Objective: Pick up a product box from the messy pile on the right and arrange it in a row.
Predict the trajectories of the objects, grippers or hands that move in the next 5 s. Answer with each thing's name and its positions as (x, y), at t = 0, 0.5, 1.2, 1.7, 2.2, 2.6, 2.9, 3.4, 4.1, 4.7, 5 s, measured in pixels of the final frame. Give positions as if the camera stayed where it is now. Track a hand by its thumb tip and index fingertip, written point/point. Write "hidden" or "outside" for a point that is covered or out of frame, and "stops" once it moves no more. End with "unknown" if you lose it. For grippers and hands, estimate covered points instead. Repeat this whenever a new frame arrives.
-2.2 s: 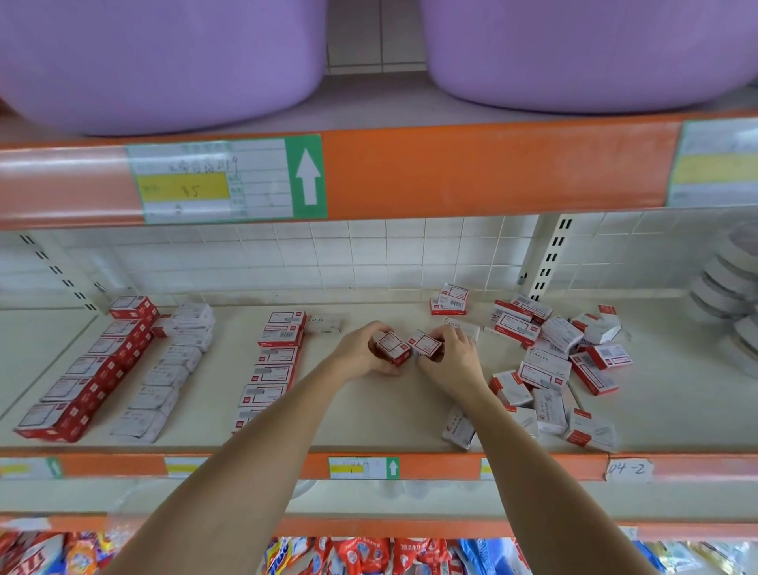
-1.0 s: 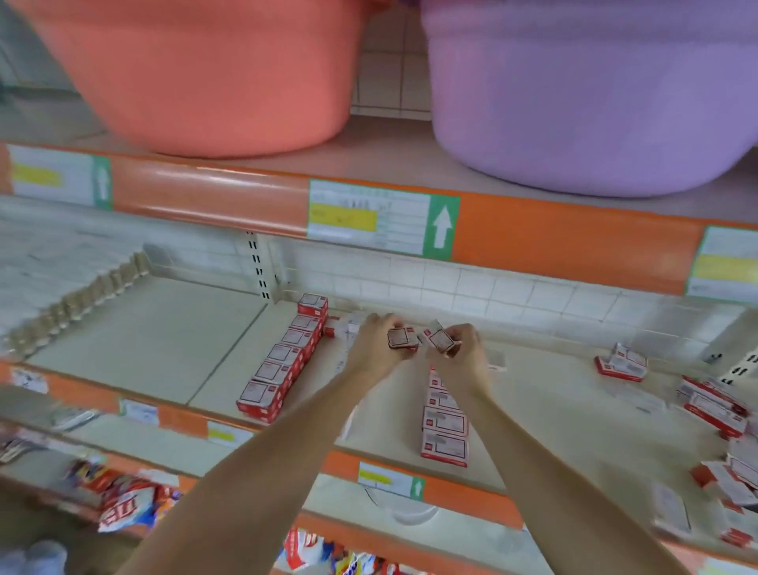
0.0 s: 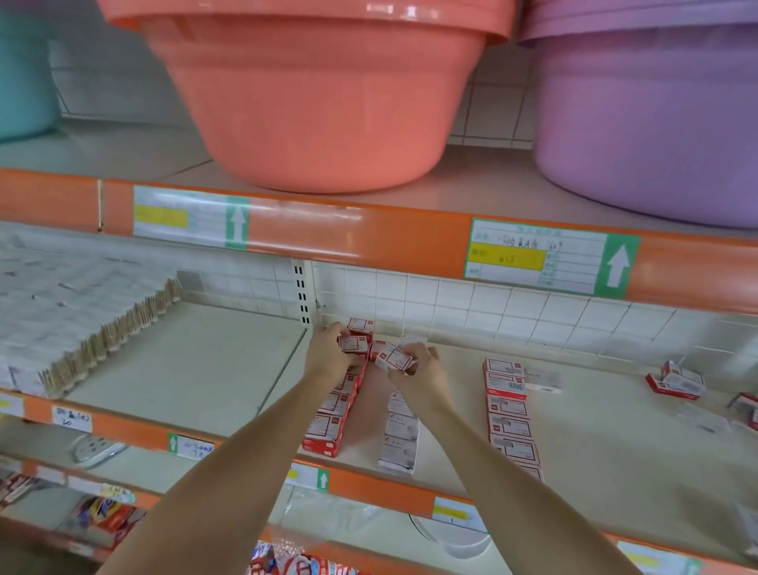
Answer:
small red box with white label: (397, 358) (397, 362) (379, 353) (365, 362) (353, 359) (350, 358) (353, 356) (347, 358) stops
left hand: (360, 361)/(350, 339) (365, 350)/(349, 328) (372, 377)/(380, 352) (375, 383)/(369, 353) (336, 369)/(354, 342) (323, 367)/(345, 354) (339, 365)/(353, 344) (429, 382)/(428, 351) (633, 416)/(617, 383) outside/(738, 414) outside
right hand: (396, 373)/(400, 351) (395, 376)/(400, 352) (382, 367)/(401, 360) (384, 340)/(374, 364) (386, 368)/(377, 371) (388, 369)/(379, 374) (389, 371)/(380, 374) (450, 382)/(454, 363) (662, 436)/(668, 412) outside outside

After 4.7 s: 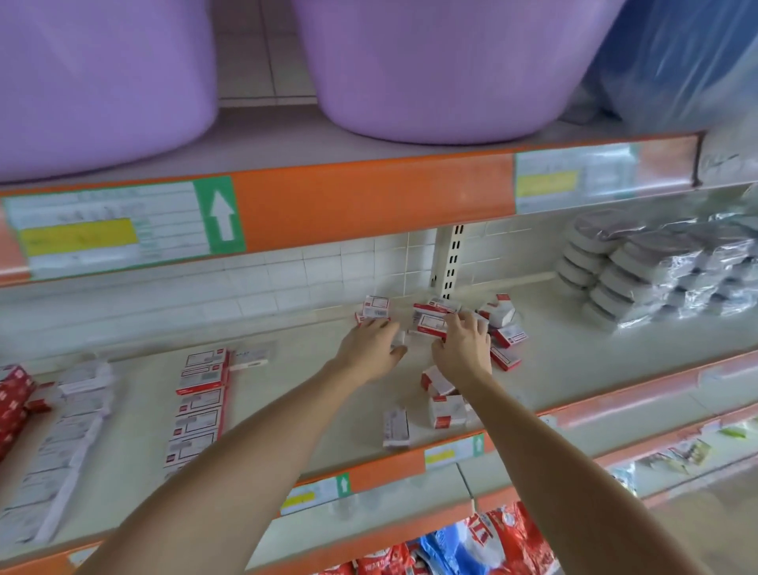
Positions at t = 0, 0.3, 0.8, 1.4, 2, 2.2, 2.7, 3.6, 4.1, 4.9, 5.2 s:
small red box with white label: (375, 307) (375, 307) (375, 307) (375, 307) (380, 309) (381, 312) (366, 328) (164, 368) (109, 400) (32, 418) (28, 418)
small white box: (473, 320) (463, 319) (448, 318) (429, 316) (416, 322) (416, 323) (403, 326) (207, 361) (153, 393) (94, 415) (83, 412)
left hand: (404, 346)/(395, 327) (428, 343)/(423, 317) (431, 343)/(434, 316) (396, 325)/(396, 304) (372, 324)/(382, 307) (371, 327)/(384, 309) (372, 337)/(363, 319) (174, 381)/(154, 352) (103, 415)/(83, 392) (25, 432)/(15, 397) (12, 436)/(10, 395)
right hand: (443, 340)/(450, 318) (462, 334)/(467, 316) (457, 335)/(467, 315) (434, 330)/(441, 311) (416, 337)/(421, 311) (415, 337)/(420, 310) (403, 336)/(407, 311) (208, 379)/(207, 355) (154, 414)/(151, 385) (96, 429)/(102, 398) (88, 423)/(92, 393)

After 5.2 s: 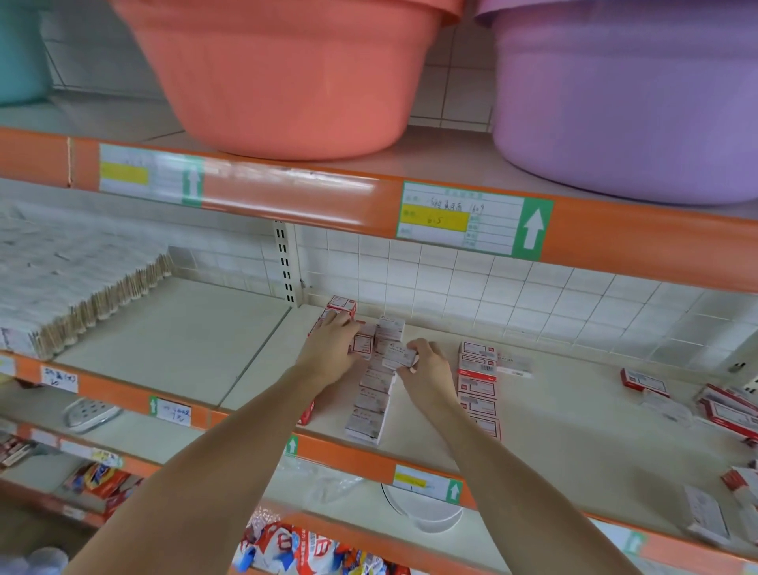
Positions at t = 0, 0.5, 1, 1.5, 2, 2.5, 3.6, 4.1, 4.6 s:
small red box with white label: (361, 344) (363, 333) (361, 334) (344, 336) (316, 349) (306, 358) (317, 351) stops
small white box: (399, 357) (393, 348) (390, 343) (375, 344) (390, 342) stops
left hand: (361, 354)/(363, 324) (367, 339)/(361, 318) (364, 345)/(360, 322) (354, 345)/(341, 333) (317, 363)/(318, 342) (293, 366)/(321, 345) (307, 357)/(314, 339) (301, 354)/(314, 336) (370, 346)/(373, 328)
right hand: (405, 367)/(409, 345) (401, 358)/(404, 335) (399, 354)/(400, 336) (368, 345)/(371, 338) (349, 358)/(348, 342) (350, 356)/(345, 341) (340, 361)/(336, 354) (343, 360)/(340, 354) (392, 354)/(398, 332)

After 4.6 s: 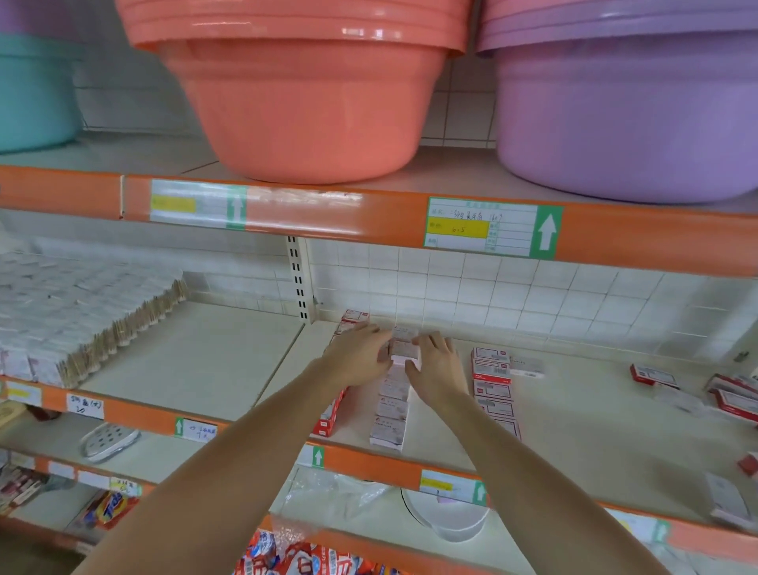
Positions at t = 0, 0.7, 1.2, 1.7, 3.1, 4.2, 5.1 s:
white box with red end: hidden outside outside outside (653, 430) (558, 407) (395, 337)
white box with red end: hidden outside outside outside (705, 422) (593, 398) (439, 353)
left hand: (390, 355)/(391, 338) (572, 382)/(570, 363) (688, 421)/(686, 397) (718, 441)/(711, 417) (683, 446)/(646, 422) (573, 424)/(564, 397) (393, 349)/(394, 329)
right hand: (410, 362)/(414, 340) (597, 412)/(611, 386) (737, 448)/(755, 424) (739, 454)/(734, 420) (678, 417)/(674, 410) (579, 410)/(575, 386) (441, 363)/(442, 337)

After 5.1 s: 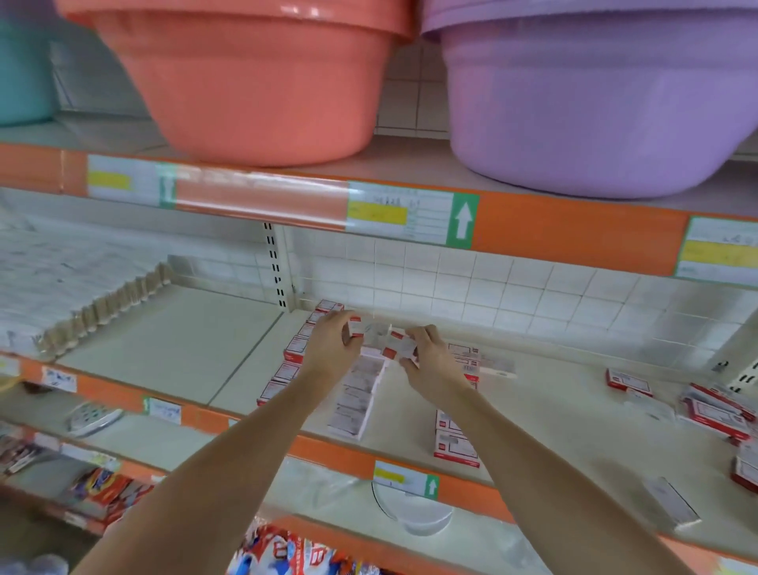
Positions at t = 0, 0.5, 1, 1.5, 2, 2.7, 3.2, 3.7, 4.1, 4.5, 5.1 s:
white box with red end: (361, 328) (317, 317) (318, 316) (317, 318) (337, 320) (344, 341) (337, 362) stops
white box with red end: (398, 345) (343, 351) (339, 352) (337, 347) stops
left hand: (357, 340)/(360, 320) (310, 329)/(311, 311) (315, 326)/(313, 310) (320, 327)/(313, 311) (342, 333)/(334, 317) (329, 346)/(333, 325) (321, 328)/(323, 309) (323, 325)/(326, 310) (326, 326)/(333, 308) (384, 340)/(388, 319) (580, 416)/(581, 387)
right hand: (403, 356)/(407, 330) (345, 355)/(350, 334) (349, 351)/(346, 344) (352, 344)/(344, 338) (346, 316)/(350, 320) (341, 356)/(351, 335) (335, 368)/(347, 348) (339, 363)/(340, 352) (342, 362)/(340, 352) (411, 356)/(423, 330) (615, 442)/(626, 420)

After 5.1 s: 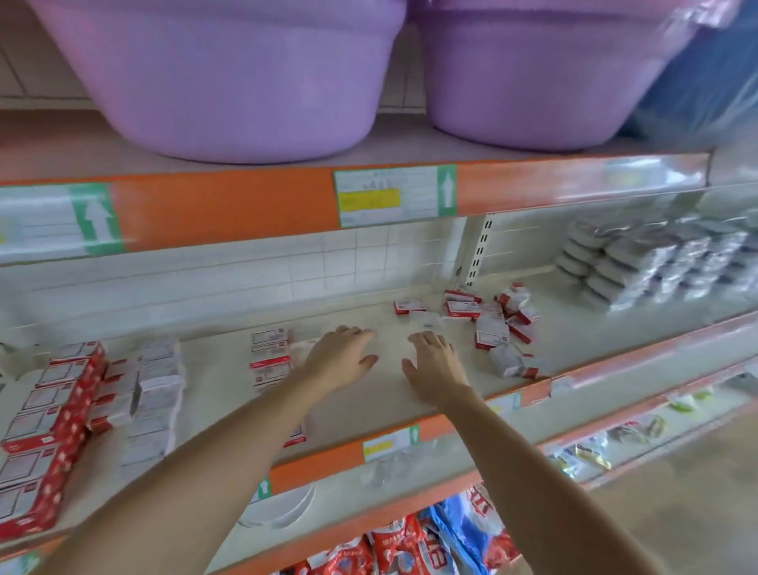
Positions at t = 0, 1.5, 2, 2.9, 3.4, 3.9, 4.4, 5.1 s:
small white box: hidden (459, 366) (423, 362) (427, 366) (431, 366) (426, 368) (421, 366) (195, 393)
small white box: (506, 360) hidden (454, 366) (446, 359) (445, 360) (443, 360) (441, 357) (244, 381)
left hand: (377, 352)/(374, 327) (456, 378)/(430, 363) (421, 373)/(398, 362) (424, 376)/(403, 367) (431, 377)/(407, 361) (416, 379)/(405, 361) (412, 376)/(398, 361) (204, 405)/(196, 378)
right hand: (406, 360)/(410, 339) (463, 351)/(462, 348) (463, 358)/(436, 360) (441, 374)/(447, 353) (440, 372)/(445, 351) (439, 373)/(444, 352) (438, 372)/(437, 349) (247, 399)/(245, 370)

